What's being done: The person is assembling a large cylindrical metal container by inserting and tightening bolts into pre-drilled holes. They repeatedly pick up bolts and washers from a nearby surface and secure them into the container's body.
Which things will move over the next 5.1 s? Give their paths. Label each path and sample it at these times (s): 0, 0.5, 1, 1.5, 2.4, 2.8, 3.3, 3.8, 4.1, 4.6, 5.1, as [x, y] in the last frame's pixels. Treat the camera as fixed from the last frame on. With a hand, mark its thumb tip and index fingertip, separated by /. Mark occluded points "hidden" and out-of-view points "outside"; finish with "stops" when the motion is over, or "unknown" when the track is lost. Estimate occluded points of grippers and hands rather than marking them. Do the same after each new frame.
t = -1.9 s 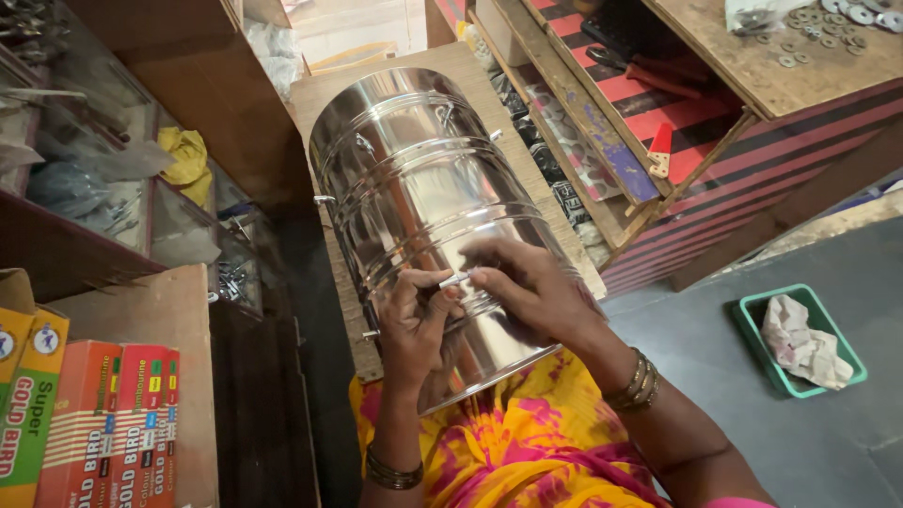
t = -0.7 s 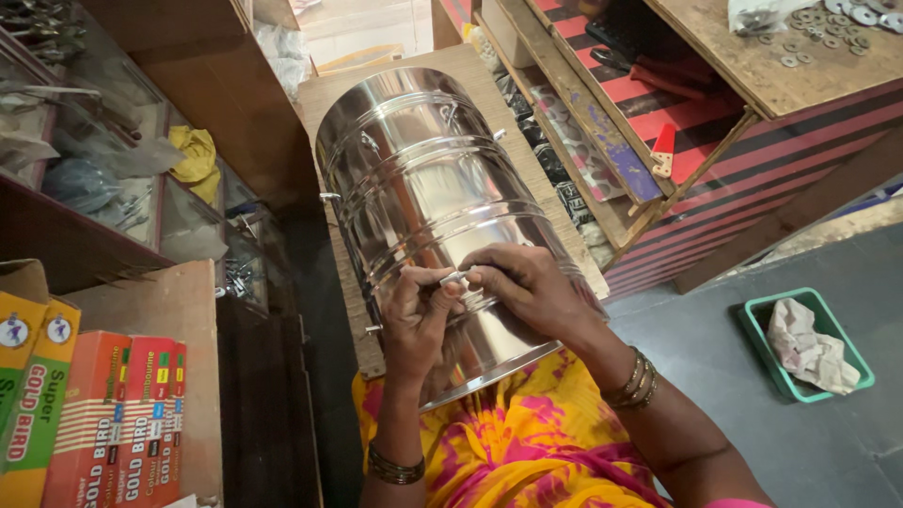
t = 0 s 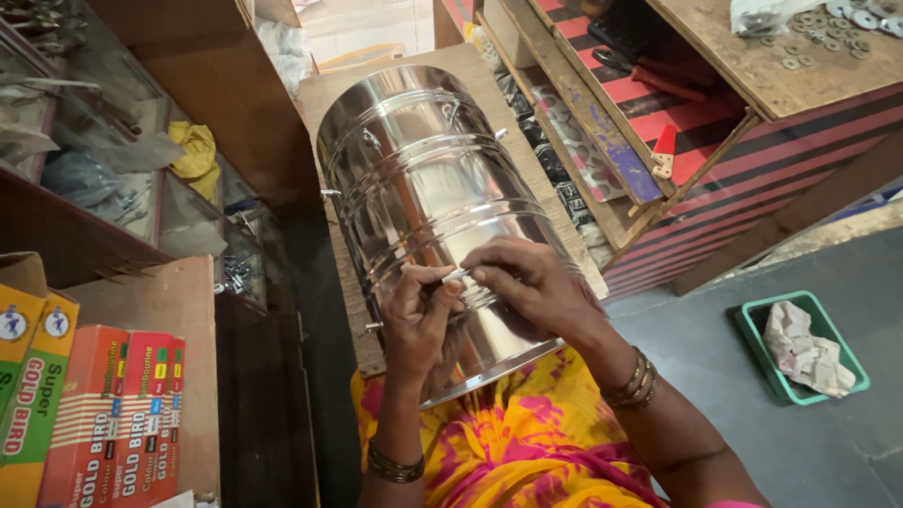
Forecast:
small silver bolt peg: [454, 275] [453, 274] [452, 277] [450, 278] [448, 272] [447, 270] [433, 270] [413, 280] [413, 282] [429, 275] [429, 275]
small metal nut: hidden [471, 267] [469, 271] [469, 269] [468, 265] [469, 264] [484, 246] [492, 235] [490, 234] hidden hidden
left hand: [454, 282]/[450, 274] [451, 282]/[449, 275] [450, 286]/[446, 277] [449, 285]/[445, 277] [442, 282]/[438, 274] [442, 280]/[438, 273] [426, 280]/[422, 271] [408, 288]/[403, 278] [415, 285]/[407, 276] [435, 276]/[424, 271] [440, 278]/[422, 270]
right hand: [475, 273]/[467, 261] [484, 272]/[469, 249] [478, 271]/[466, 261] [471, 271]/[462, 268] [474, 279]/[462, 249] [474, 275]/[463, 250] [483, 257]/[476, 245] [496, 241]/[489, 228] [494, 240]/[487, 228] [494, 240]/[487, 231] [498, 422]/[488, 409]

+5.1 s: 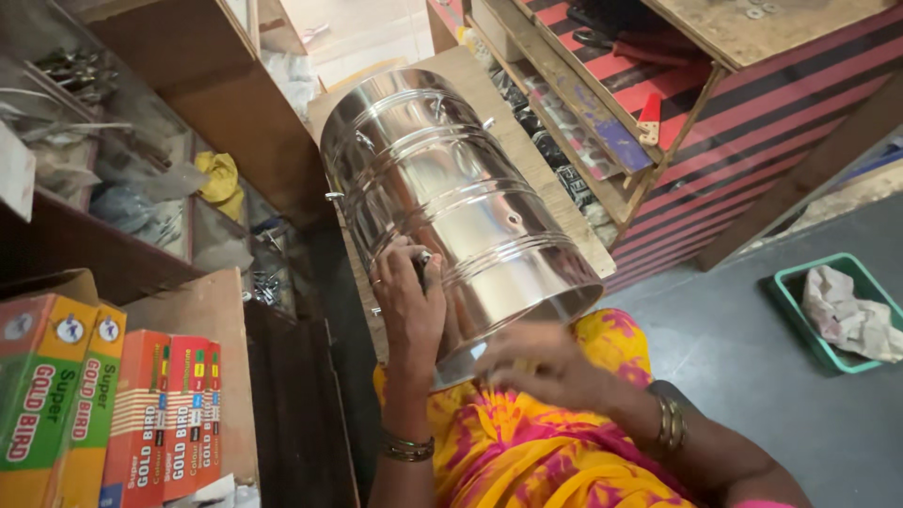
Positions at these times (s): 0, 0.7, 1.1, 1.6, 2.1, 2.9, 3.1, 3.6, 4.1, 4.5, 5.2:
right hand: [494, 381]/[484, 370] [474, 257]/[462, 251] [484, 261]/[467, 255] [493, 269]/[474, 263] [486, 281]/[470, 272] [481, 292]/[467, 279] [467, 304]/[459, 281] [465, 299]/[460, 278] [460, 305]/[455, 277] [475, 295]/[470, 273] [477, 300]/[470, 278]

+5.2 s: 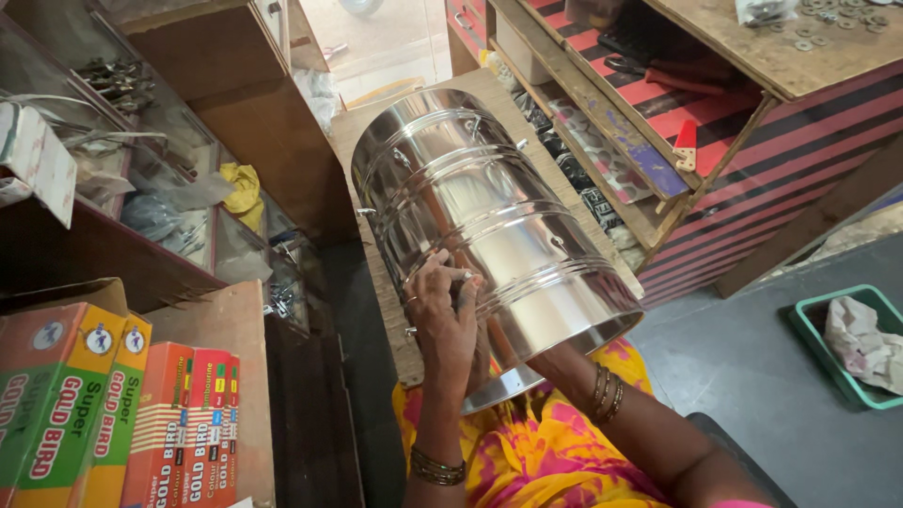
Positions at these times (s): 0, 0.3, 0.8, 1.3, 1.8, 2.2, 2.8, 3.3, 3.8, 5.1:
large ribbed stainless steel drum: [487, 238] [487, 238] [487, 238] [487, 238] [468, 227] [482, 232] [477, 234] [477, 227] [459, 235] [471, 245]
small silver bolt peg: [468, 274] [467, 274] [467, 272] [408, 335] stops
left hand: [476, 278]/[462, 275] [476, 277]/[458, 275] [476, 277]/[463, 274] [451, 297]/[434, 268] [474, 367]/[444, 320] [456, 364]/[447, 325] [430, 379]/[410, 355] [463, 374]/[405, 343] [553, 348]/[472, 271] [533, 353]/[481, 268]
right hand: [504, 319]/[498, 296] [523, 297]/[501, 290] [501, 307]/[491, 293] [506, 323]/[499, 311] [652, 327]/[647, 278] [605, 299]/[611, 263] [595, 298]/[575, 270] [569, 300]/[558, 284] [583, 339]/[563, 286] [794, 22]/[797, 10]

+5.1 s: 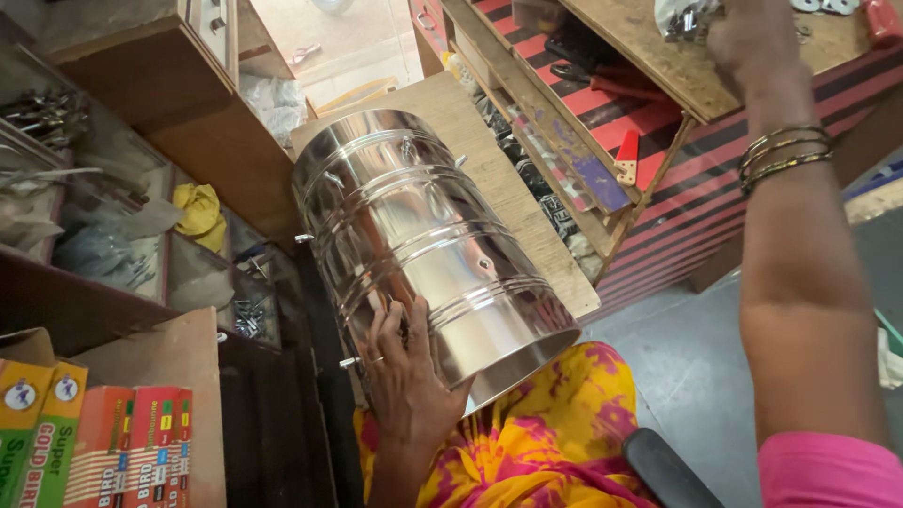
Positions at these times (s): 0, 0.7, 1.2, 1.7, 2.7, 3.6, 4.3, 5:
small silver bolt peg: hidden hidden hidden [702, 45] [421, 299] [421, 298] [415, 304] [415, 305]
left hand: [477, 373]/[417, 292] [482, 372]/[416, 298] [487, 363]/[418, 298] [499, 370]/[420, 298] [427, 310]/[416, 294] [420, 308]/[416, 297] [411, 309]/[410, 310] [411, 310]/[412, 310]
right hand: [729, 23]/[731, 11] [698, 30]/[716, 23] [691, 19]/[726, 6] [715, 72]/[721, 62] [432, 295]/[434, 291] [440, 294]/[435, 286] [430, 302]/[422, 296] [433, 306]/[424, 290]

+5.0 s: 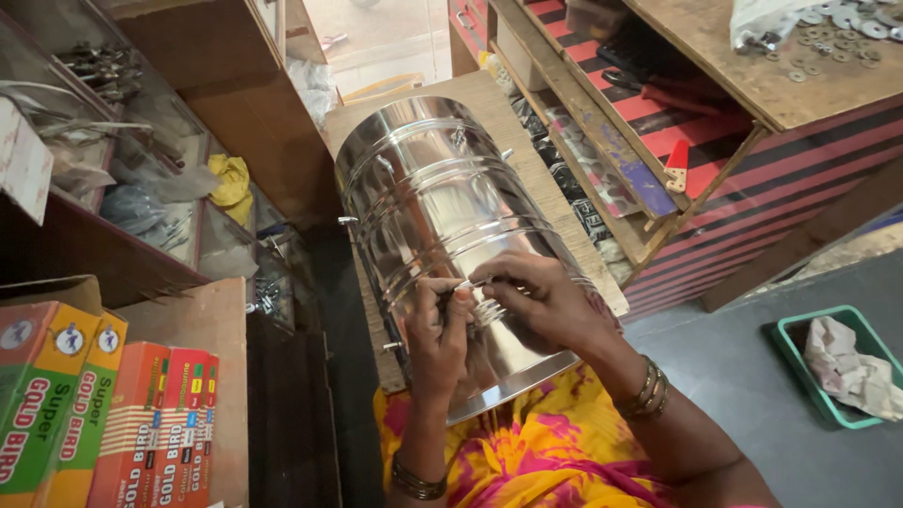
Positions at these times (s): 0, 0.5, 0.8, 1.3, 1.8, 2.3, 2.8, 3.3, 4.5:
small silver bolt peg: [467, 285] [465, 277] [456, 276] [456, 277] [444, 281] [454, 284] stops
left hand: [464, 289]/[463, 290] [444, 287]/[444, 286] [435, 285]/[433, 283] [435, 283]/[433, 282] [439, 286]/[439, 283] stops
right hand: [486, 288]/[477, 271] [481, 276]/[472, 260] [485, 275]/[471, 256] [480, 274]/[466, 257] [467, 274]/[460, 275] [476, 280]/[467, 277] stops

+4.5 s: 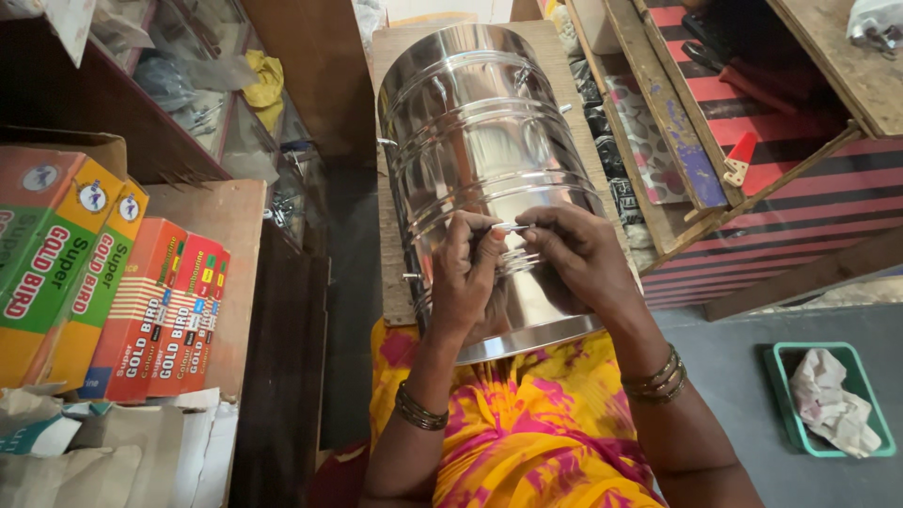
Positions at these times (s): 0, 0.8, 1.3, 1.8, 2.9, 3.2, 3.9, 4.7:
small silver bolt peg: [508, 227] [512, 241] [511, 236] [501, 230] [480, 226] [482, 230] [481, 226] [488, 231]
small metal nut: [528, 227] [533, 234] [533, 229] [536, 223] [541, 211] hidden hidden hidden
left hand: [500, 229]/[496, 229] [503, 247]/[494, 238] [506, 243]/[496, 234] [494, 236]/[484, 228] [487, 232]/[470, 234] [488, 232]/[468, 226] [490, 230]/[476, 222] [495, 238]/[476, 214]
right hand: [531, 234]/[523, 221] [541, 240]/[526, 227] [538, 234]/[518, 227] [538, 231]/[527, 218] [546, 218]/[538, 206] [560, 213]/[553, 196] [516, 299]/[517, 281] [524, 274]/[514, 259]

